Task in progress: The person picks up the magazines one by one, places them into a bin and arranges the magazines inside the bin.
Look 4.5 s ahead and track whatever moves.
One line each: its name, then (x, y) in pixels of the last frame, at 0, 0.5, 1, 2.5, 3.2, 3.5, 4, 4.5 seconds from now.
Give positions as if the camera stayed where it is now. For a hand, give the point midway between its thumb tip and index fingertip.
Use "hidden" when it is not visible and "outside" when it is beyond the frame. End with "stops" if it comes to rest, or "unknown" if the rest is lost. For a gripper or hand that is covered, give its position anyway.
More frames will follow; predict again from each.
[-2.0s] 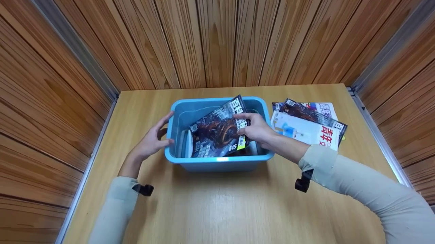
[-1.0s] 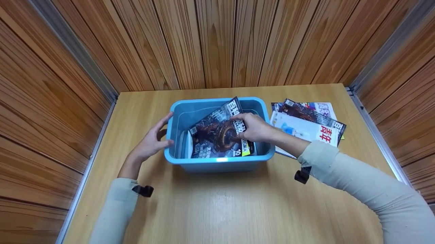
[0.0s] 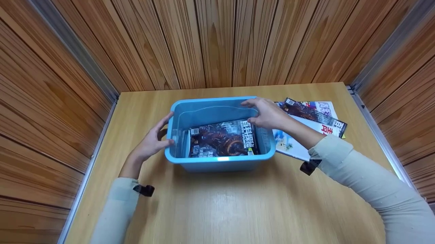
right hand: (248, 113) (248, 108) (259, 104) (302, 108) (324, 111) (324, 113) (327, 117) (328, 123)

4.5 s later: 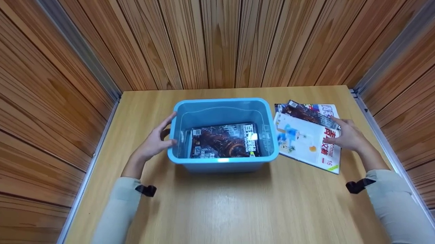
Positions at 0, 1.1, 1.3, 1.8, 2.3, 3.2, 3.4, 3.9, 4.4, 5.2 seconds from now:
right hand: (331, 127) (326, 138) (326, 138) (323, 142) (327, 140) (331, 139) (328, 137) (326, 136) (330, 131) (323, 129)

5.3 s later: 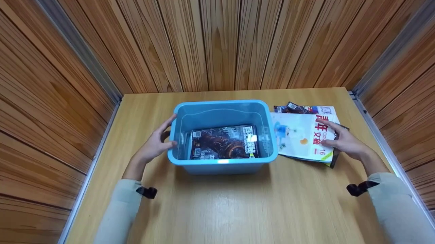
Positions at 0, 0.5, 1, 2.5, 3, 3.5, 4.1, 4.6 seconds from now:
white magazine with red title: (301, 137) (303, 128) (303, 126) (315, 99) (319, 88) (317, 84) (306, 83) (291, 86)
right hand: (322, 130) (324, 123) (326, 121) (347, 96) (350, 89) (348, 89) (339, 87) (325, 86)

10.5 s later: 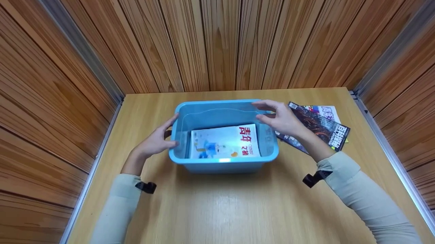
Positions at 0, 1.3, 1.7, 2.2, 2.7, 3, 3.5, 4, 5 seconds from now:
right hand: (258, 110) (304, 112) (317, 117) (331, 120) (336, 120) (336, 121) (340, 126) (337, 131) (334, 132)

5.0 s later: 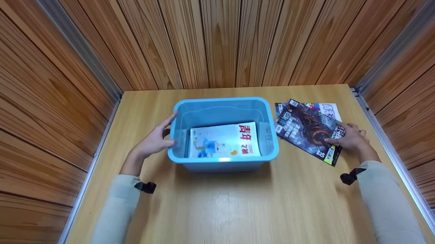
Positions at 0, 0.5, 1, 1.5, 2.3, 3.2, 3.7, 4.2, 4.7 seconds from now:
dark magazine with dragon cover: (311, 131) (311, 131) (311, 131) (311, 132) (312, 130) (314, 122) (312, 123) (316, 117) (317, 114)
right hand: (335, 130) (333, 130) (334, 128) (339, 128) (340, 125) (341, 119) (339, 121) (342, 114) (343, 115)

